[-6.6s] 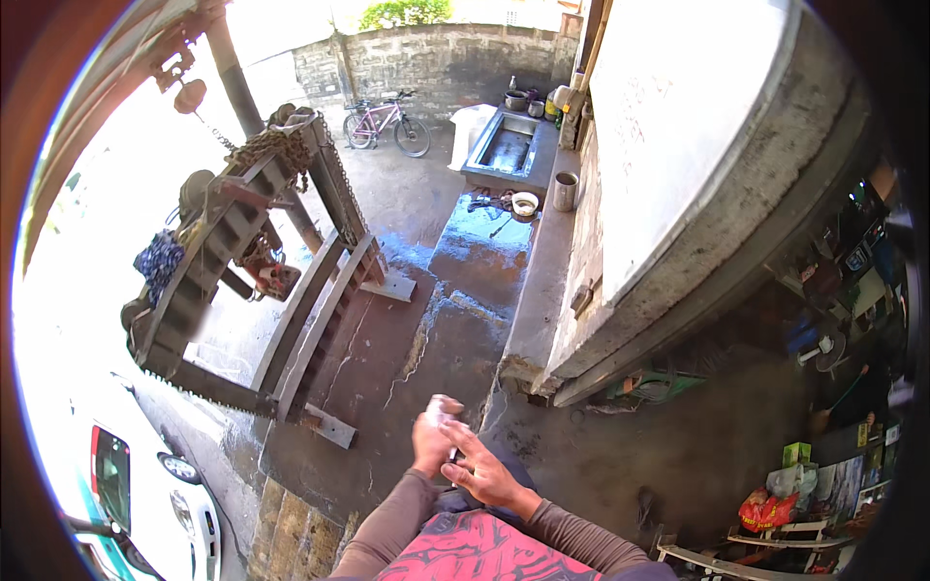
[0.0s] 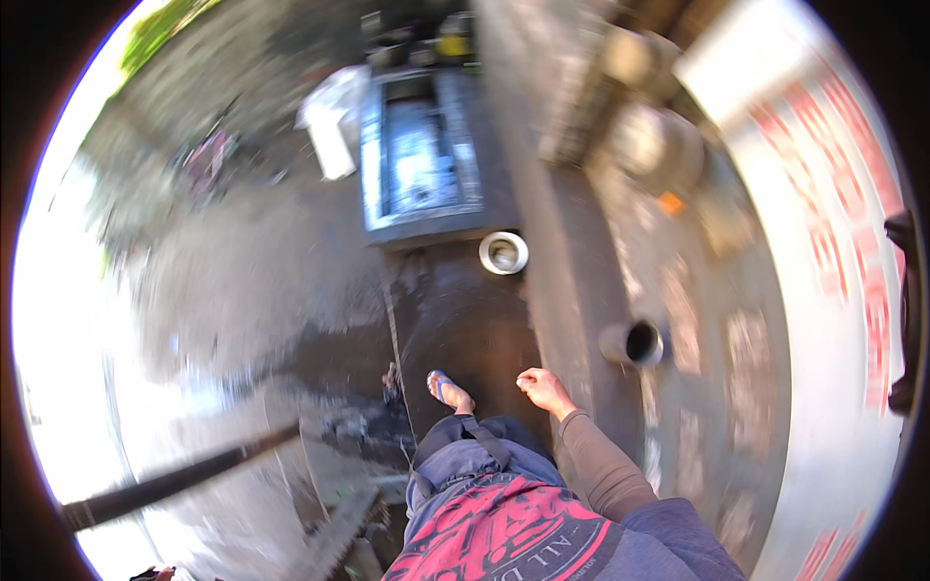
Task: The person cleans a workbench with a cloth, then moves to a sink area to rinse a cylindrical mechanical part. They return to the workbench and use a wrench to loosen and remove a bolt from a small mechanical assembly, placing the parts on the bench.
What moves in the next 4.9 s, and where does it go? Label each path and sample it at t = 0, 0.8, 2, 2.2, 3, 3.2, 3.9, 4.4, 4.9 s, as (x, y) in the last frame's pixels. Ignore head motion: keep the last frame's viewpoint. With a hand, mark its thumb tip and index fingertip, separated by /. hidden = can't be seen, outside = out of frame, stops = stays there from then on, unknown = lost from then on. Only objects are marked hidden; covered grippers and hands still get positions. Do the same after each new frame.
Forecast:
left hand: (108, 556)/(112, 538) outside outside outside outside outside outside outside outside
right hand: (520, 382)/(520, 382) outside outside outside outside outside outside outside outside

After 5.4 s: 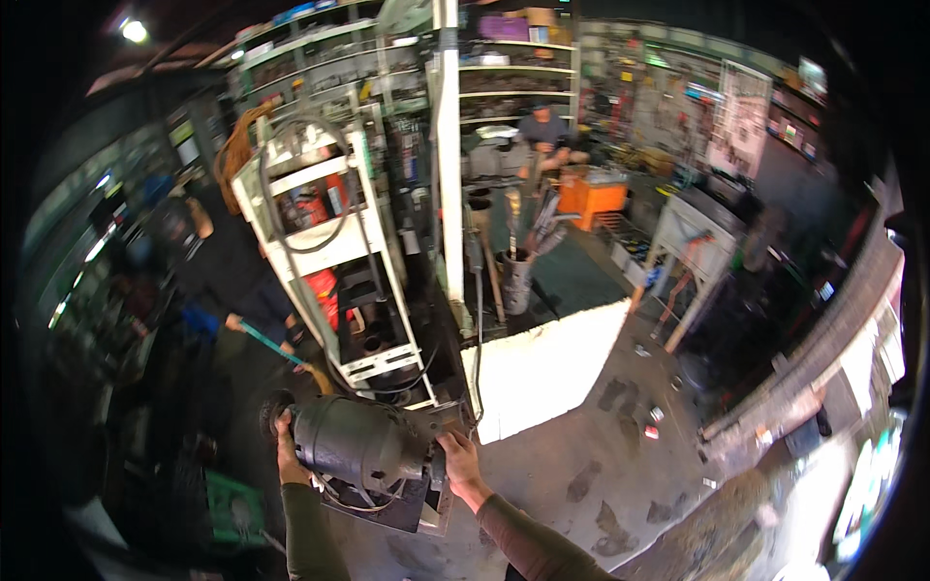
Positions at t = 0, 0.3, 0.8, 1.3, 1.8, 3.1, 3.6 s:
black and white cloth: (336, 509) (365, 550) hidden hidden hidden hidden hidden
gray bench grinder on metal stand: (359, 444) (386, 497) outside outside outside outside outside
left hand: (284, 417)/(305, 411) (307, 499)/(311, 488) outside outside outside outside outside
right hand: (440, 435)/(433, 440) (473, 449)/(466, 455) (437, 481)/(434, 499) outside outside outside outside

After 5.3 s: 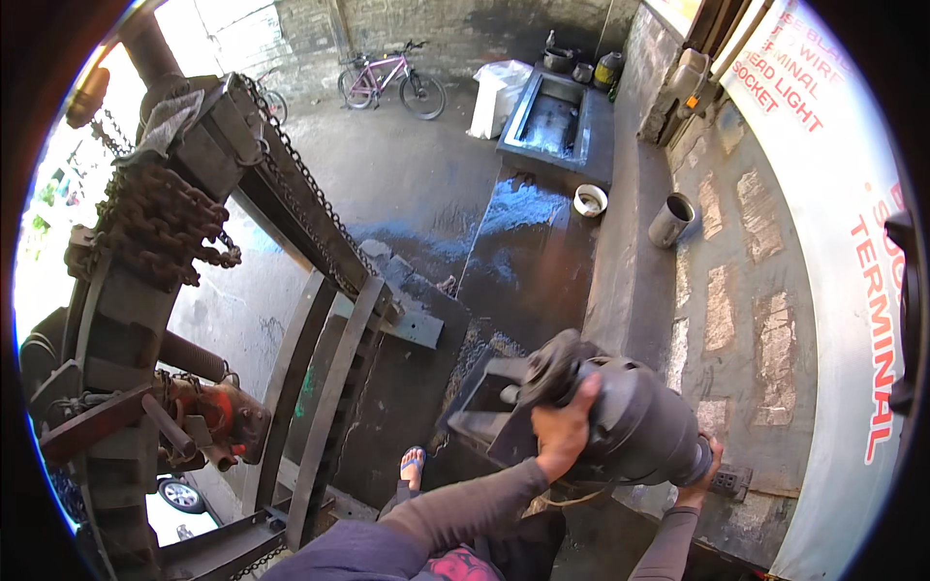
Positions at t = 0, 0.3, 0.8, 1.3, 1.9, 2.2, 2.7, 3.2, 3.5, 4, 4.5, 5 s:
black and white cloth: hidden hidden hidden hidden hidden hidden hidden hidden hidden hidden (543, 216) (629, 295)
gray bench grinder on metal stand: (618, 421) (628, 397) (525, 238) (567, 167) (637, 182) (565, 142) (568, 116) (610, 135) (624, 134) (618, 127) (624, 132) (624, 132)
left hand: (588, 378)/(572, 368) (638, 322)/(618, 324) (478, 181)/(496, 195) (490, 162)/(501, 168) (624, 137)/(611, 149) (539, 111)/(540, 129) (517, 104)/(513, 111) (549, 141)/(542, 144) (566, 129)/(561, 134) (565, 111)/(561, 121) (527, 178)/(544, 190) (639, 253)/(648, 279)
right hand: (715, 438)/(696, 429) (697, 467)/(681, 454) (628, 294)/(617, 296) (647, 170)/(634, 178) (707, 261)/(689, 256) (652, 211)/(637, 211) (638, 146)/(628, 150) (656, 143)/(645, 150) (677, 159)/(666, 165) (673, 165)/(663, 169) (689, 209)/(663, 214) (632, 308)/(623, 309)

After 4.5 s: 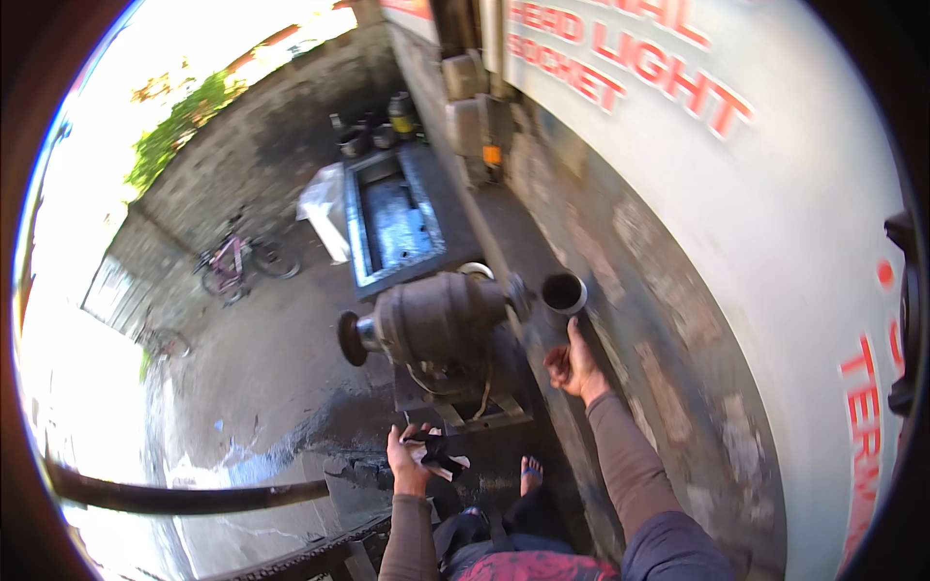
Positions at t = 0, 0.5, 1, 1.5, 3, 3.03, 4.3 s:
black and white cloth: (433, 453) (552, 518) outside outside hidden hidden hidden
left hand: (392, 425)/(415, 426) (540, 479)/(565, 485) outside outside unknown
right hand: (576, 319)/(548, 360) (560, 535)/(555, 523) outside outside unknown

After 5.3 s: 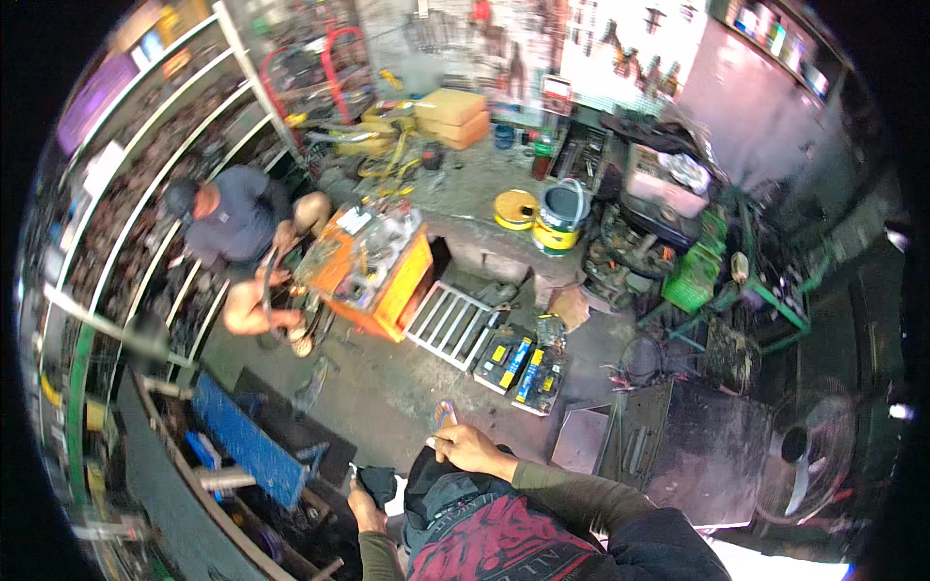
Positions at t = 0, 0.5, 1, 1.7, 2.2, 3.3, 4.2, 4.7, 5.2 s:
black and white cloth: (378, 485) (411, 335) (433, 312) (732, 156) hidden hidden hidden hidden (725, 167)
bunch of silver wrenches: hidden hidden hidden outside outside outside outside outside (694, 22)
left hand: (351, 473)/(368, 468) (404, 324)/(407, 327) (428, 286)/(436, 295) (652, 49)/(648, 46) outside outside outside outside (688, 16)/(694, 22)
right hand: (430, 444)/(433, 448) (459, 344)/(460, 346) (475, 301)/(482, 302) (727, 151)/(727, 149) (714, 206)/(721, 223) (719, 196)/(720, 211) (727, 206)/(731, 199) (725, 192)/(729, 211) (727, 184)/(729, 167)

